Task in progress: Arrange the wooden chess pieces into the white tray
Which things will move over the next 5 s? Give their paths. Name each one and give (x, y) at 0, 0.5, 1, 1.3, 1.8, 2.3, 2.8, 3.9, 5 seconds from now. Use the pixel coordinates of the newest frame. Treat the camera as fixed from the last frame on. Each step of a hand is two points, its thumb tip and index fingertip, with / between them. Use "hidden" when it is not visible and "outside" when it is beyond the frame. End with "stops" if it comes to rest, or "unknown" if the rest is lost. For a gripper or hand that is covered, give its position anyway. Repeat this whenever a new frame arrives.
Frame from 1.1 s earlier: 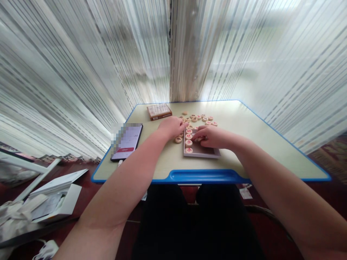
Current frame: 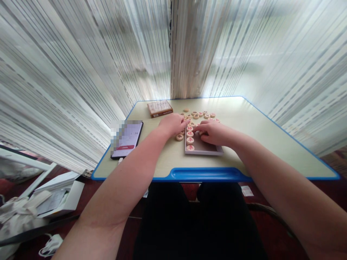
round wooden chess piece: (199, 134) (203, 140) (201, 145) (202, 142) (204, 141) (204, 141) (203, 141) (190, 146) (189, 147)
left hand: (191, 120)/(182, 126) (192, 120)/(182, 126) (193, 120)/(182, 127) (193, 120)/(182, 127) (191, 122)/(182, 127) (190, 122)/(182, 127) (190, 122)/(182, 126) (190, 122)/(182, 126) (172, 122)/(182, 113)
right hand: (203, 135)/(192, 133) (205, 138)/(199, 142) (205, 143)/(195, 149) (203, 141)/(198, 140) (207, 143)/(199, 142) (208, 142)/(197, 141) (207, 142)/(201, 140) (196, 141)/(192, 143) (223, 112)/(215, 112)

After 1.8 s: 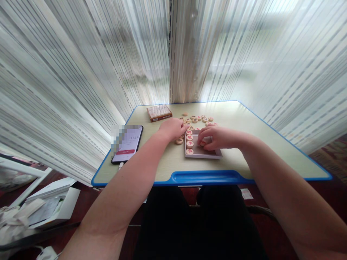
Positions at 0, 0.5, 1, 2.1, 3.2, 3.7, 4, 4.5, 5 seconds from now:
round wooden chess piece: (203, 144) (203, 144) (202, 144) (190, 149) stops
left hand: (190, 125)/(182, 130) (190, 126)/(181, 130) (190, 126)/(181, 130) (189, 126)/(181, 130) (171, 125)/(181, 117) (168, 120)/(178, 114) (172, 119)/(181, 112) (177, 119)/(185, 117) (178, 121)/(185, 121)
right hand: (206, 146)/(198, 145) (207, 145)/(197, 144) (206, 145)/(200, 143) (196, 145)/(192, 146) (220, 116)/(213, 116) (217, 119)/(211, 115) (216, 120)/(212, 115) (212, 119)/(210, 119) (213, 120)/(212, 118)

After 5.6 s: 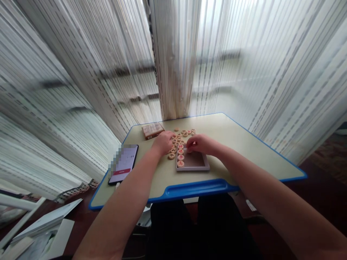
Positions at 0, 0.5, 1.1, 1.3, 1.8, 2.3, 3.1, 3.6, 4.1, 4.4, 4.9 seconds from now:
left hand: (171, 137)/(176, 137) (172, 139)/(177, 139) (170, 141)/(176, 143) (173, 141)/(179, 142) (173, 142)/(183, 146) (177, 143)/(182, 143) (181, 146)/(183, 146) (184, 144)/(184, 145) (182, 144)/(183, 145) stops

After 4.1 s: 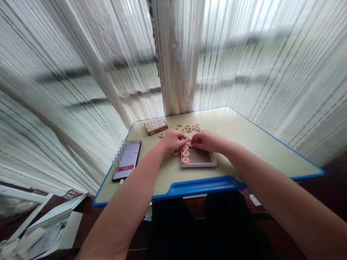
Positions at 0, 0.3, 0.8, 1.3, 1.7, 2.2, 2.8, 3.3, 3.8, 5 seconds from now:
right hand: (194, 144)/(192, 144) (195, 144)/(193, 144) (194, 144)/(192, 144) (192, 148)/(194, 149) (192, 150)/(195, 151) (191, 146)/(193, 149) (193, 156)/(196, 156) (207, 129)/(204, 129) (210, 131)/(209, 126) (208, 136)/(197, 139)

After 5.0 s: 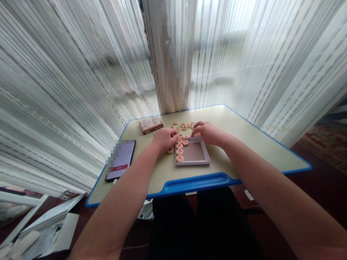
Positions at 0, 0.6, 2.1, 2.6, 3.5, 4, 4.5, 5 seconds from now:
right hand: (202, 134)/(192, 137) (201, 133)/(193, 134) (201, 132)/(197, 129) (202, 133)/(196, 131) (202, 130)/(199, 129) (205, 132)/(201, 132) (196, 131)/(194, 130) (192, 140)/(191, 142)

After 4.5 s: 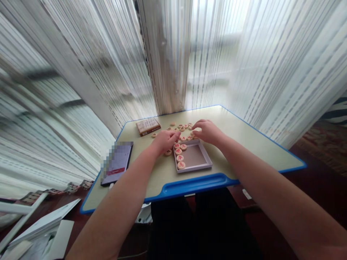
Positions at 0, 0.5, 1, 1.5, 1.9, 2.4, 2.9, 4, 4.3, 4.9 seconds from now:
round wooden chess piece: (195, 133) (192, 139) (192, 138) (192, 137) (191, 138) (186, 133) (185, 134) (183, 145) stops
right hand: (194, 132)/(192, 131) (190, 141)/(189, 143) (191, 137)/(188, 138) (193, 135)/(190, 136) (190, 137)/(191, 138) (186, 132)/(184, 130) (185, 132)/(186, 128) (185, 144)/(183, 141) (184, 147)/(182, 146) (191, 136)/(183, 138)

